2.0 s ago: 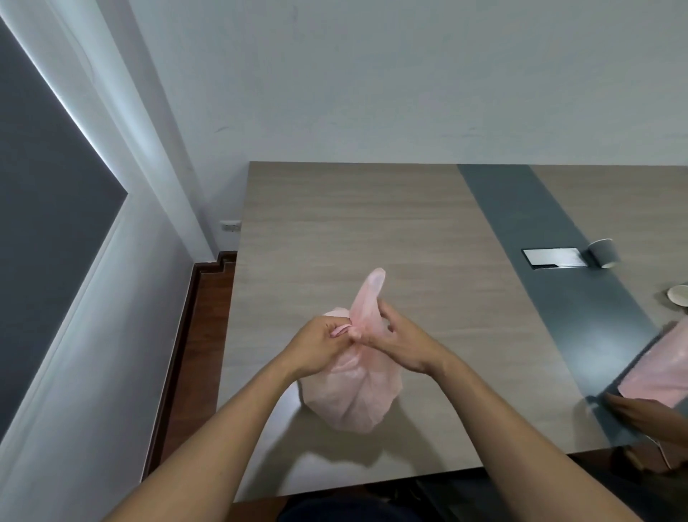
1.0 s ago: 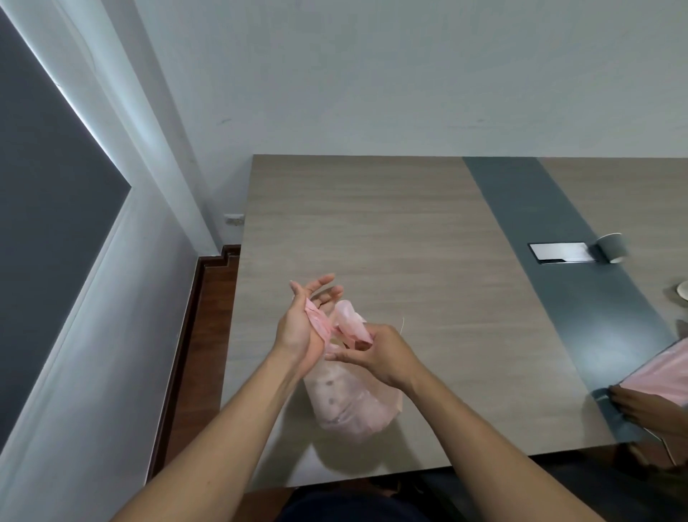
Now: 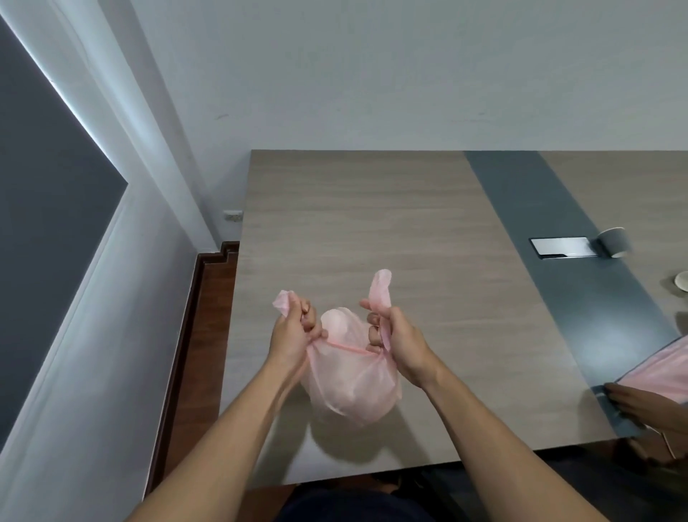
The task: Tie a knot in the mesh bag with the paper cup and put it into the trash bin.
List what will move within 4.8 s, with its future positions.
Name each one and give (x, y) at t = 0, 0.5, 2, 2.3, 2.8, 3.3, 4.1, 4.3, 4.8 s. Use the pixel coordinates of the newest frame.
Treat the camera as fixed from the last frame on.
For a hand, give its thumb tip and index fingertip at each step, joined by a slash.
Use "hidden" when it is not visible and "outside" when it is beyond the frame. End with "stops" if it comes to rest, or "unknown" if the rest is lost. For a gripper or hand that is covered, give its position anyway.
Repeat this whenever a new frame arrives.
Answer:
pink mesh bag with contents: (350, 371) (357, 383) (364, 395) (362, 402) (361, 402) (348, 355) (372, 384) (373, 394) (360, 416)
left hand: (292, 293)/(306, 315) (344, 316)/(349, 311) (342, 315)/(347, 309) (335, 316)/(338, 326) (336, 331)/(349, 343) (301, 320)/(314, 327) (365, 336)/(371, 333) (370, 343)/(375, 341) (358, 329)/(368, 327)
right hand: (375, 305)/(363, 313) (376, 311)/(373, 303) (358, 341)/(364, 349) (367, 333)/(369, 354) (356, 347)/(347, 322) (386, 331)/(375, 344) (394, 310)/(382, 328) (395, 312)/(375, 313) (358, 352)/(354, 347)

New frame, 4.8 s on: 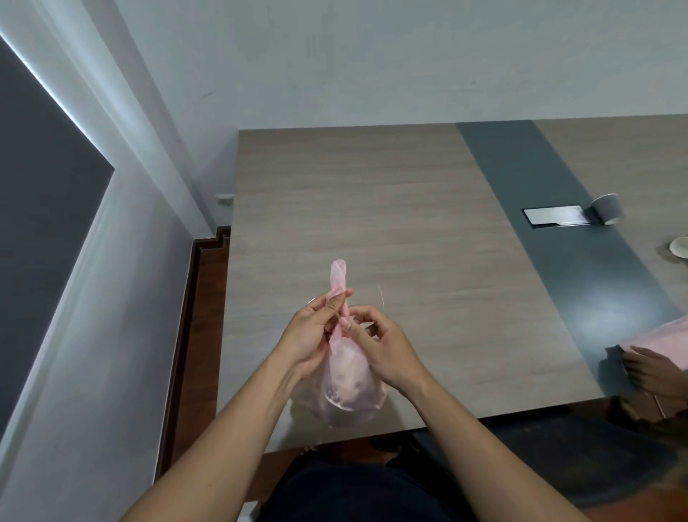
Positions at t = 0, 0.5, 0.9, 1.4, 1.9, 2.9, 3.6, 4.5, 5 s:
pink mesh bag with contents: (348, 379) (347, 358) (345, 357) (351, 362) (356, 369) (361, 368) (349, 358) (338, 350) (343, 353)
left hand: (344, 297)/(354, 295) (334, 303)/(346, 292) (336, 300)/(337, 297) (343, 312)/(348, 303) (343, 314)/(341, 322) (341, 315)/(336, 319) (328, 310)/(326, 315) (334, 323)/(326, 312) (342, 336)/(342, 325)
right hand: (344, 318)/(341, 314) (363, 300)/(355, 305) (357, 298)/(352, 301) (352, 310)/(337, 306) (357, 298)/(357, 307) (360, 292)/(356, 334) (349, 309)/(342, 310) (363, 305)/(352, 307) (352, 333)/(353, 331)

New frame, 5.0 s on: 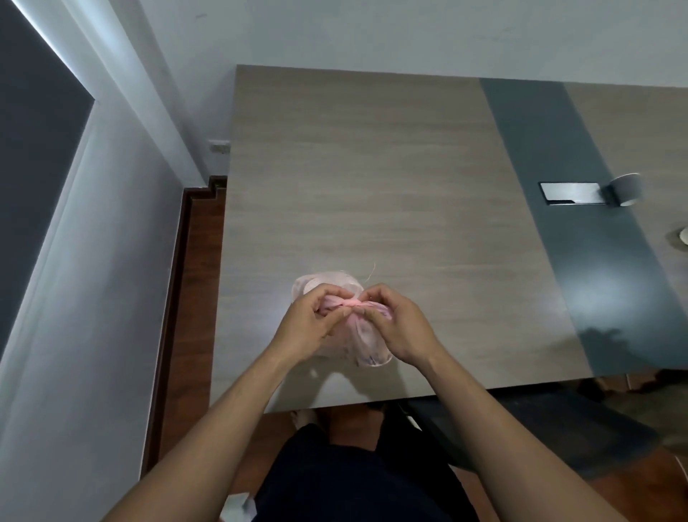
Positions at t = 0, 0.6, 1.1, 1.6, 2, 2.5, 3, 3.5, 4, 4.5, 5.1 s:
pink mesh bag with contents: (349, 327) (356, 346) (339, 402) outside outside outside outside outside outside outside outside
left hand: (349, 309)/(349, 298) (353, 331)/(351, 327) (344, 412)/(340, 408) outside outside outside outside outside outside outside outside
right hand: (360, 307)/(361, 305) (366, 327)/(365, 326) (362, 411)/(346, 393) outside outside outside outside outside outside outside outside

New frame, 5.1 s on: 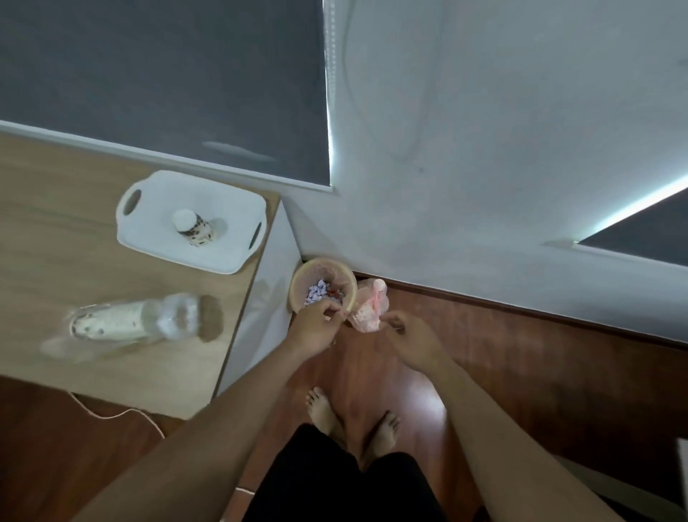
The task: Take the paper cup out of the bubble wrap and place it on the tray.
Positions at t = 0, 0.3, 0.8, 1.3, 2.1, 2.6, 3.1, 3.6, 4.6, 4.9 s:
clear plastic wrap sleeve: (131, 322) (131, 322) (131, 322) (131, 322) (162, 321) (159, 346) (153, 322) (136, 305) (119, 288) (101, 293)
stack of patterned paper cups: (127, 321) (127, 321) (127, 321) (127, 321) (123, 321) (113, 347) (93, 311) (60, 295) (42, 271) (46, 265)
stack of patterned paper cups: (92, 324) (92, 324) (92, 324) (92, 324) (105, 330) (98, 354) (77, 319) (54, 303) (13, 318) (7, 310)
left hand: (342, 311)/(343, 315) (315, 325)/(317, 330) (220, 379)/(229, 385) (96, 382)/(106, 385) (102, 352)/(100, 303) (100, 379)/(102, 336) (37, 352)/(59, 301) (27, 331)/(48, 275) (16, 310)/(43, 259) outside/(28, 267)
right hand: (383, 327)/(381, 322) (360, 337)/(359, 331) (300, 364)/(298, 354) (202, 355)/(204, 346) (127, 330)/(169, 313) (128, 335)/(130, 353) (123, 334)/(126, 325) (59, 302)/(63, 295) (27, 275)/(40, 273) (48, 275)/(54, 273)

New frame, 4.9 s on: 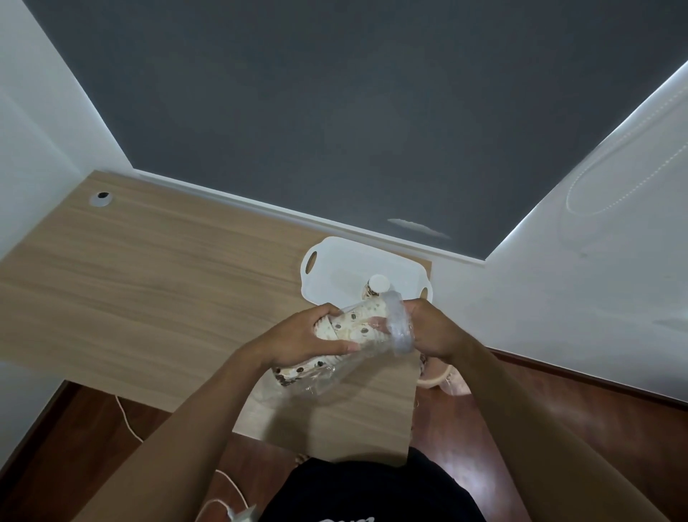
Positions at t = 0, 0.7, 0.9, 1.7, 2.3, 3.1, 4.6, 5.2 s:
clear plastic wrap sleeve: (344, 347) (316, 333) (324, 340) (333, 326) (329, 302) (335, 305) (350, 325) (321, 292)
stack of patterned paper cups: (363, 323) (389, 299) (381, 299) (383, 298) (389, 268) (381, 284) stops
stack of patterned paper cups: (304, 360) (271, 346) (289, 351) (313, 344) (321, 333) (320, 334) (343, 311) (361, 278)
left hand: (357, 348)/(346, 323) (320, 334)/(312, 314) (325, 325)/(334, 309) (341, 298)/(347, 280) (333, 301)/(327, 297) (340, 329)/(337, 315) (343, 345)/(338, 314) (298, 304)/(287, 321)
right hand: (379, 332)/(379, 331) (404, 296)/(400, 302) (393, 299)/(389, 295) (377, 321)/(386, 283) (374, 275)/(396, 262) (392, 265)/(396, 260) (384, 316)/(374, 303) (384, 268)/(386, 279)

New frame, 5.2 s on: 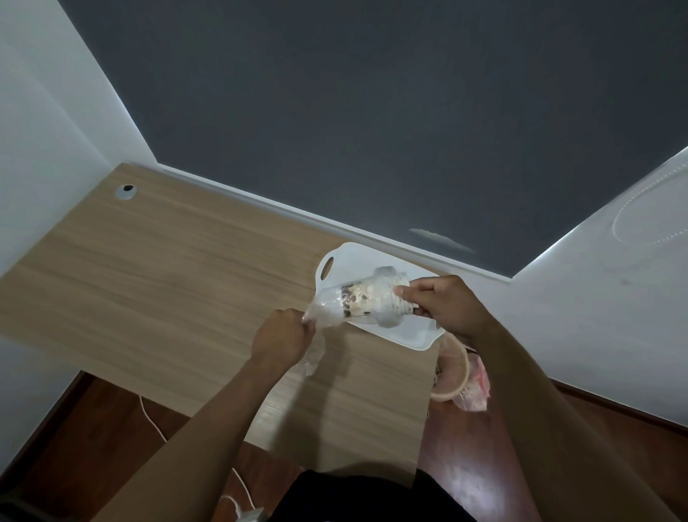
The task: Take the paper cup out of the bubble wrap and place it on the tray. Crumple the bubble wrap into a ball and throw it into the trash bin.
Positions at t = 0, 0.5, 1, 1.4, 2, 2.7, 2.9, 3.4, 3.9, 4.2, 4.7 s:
clear plastic wrap sleeve: (333, 308) (301, 294) (313, 279) (337, 273) (350, 271) (368, 283) (422, 312) (502, 381) (517, 386) (492, 376) (466, 372)
stack of patterned paper cups: (376, 298) (397, 272) (365, 288) (390, 286) (408, 287) (398, 291) stops
left hand: (308, 317)/(297, 333) (295, 322)/(301, 333) (340, 289)/(350, 298) (364, 285)/(372, 286) (372, 302)/(372, 301) (383, 322)/(384, 318) (418, 356)/(410, 357) (482, 378)/(459, 389) (505, 387)/(498, 386) (493, 387)/(473, 377) (464, 380)/(449, 374)
right hand: (401, 290)/(402, 302) (423, 280)/(414, 279) (389, 309)/(394, 290) (379, 316)/(391, 286) (391, 305)/(418, 283) (413, 300)/(409, 311) (422, 332)/(417, 338) (536, 381)/(519, 381) (533, 395)/(522, 401) (508, 390)/(501, 393) (483, 380)/(486, 381)

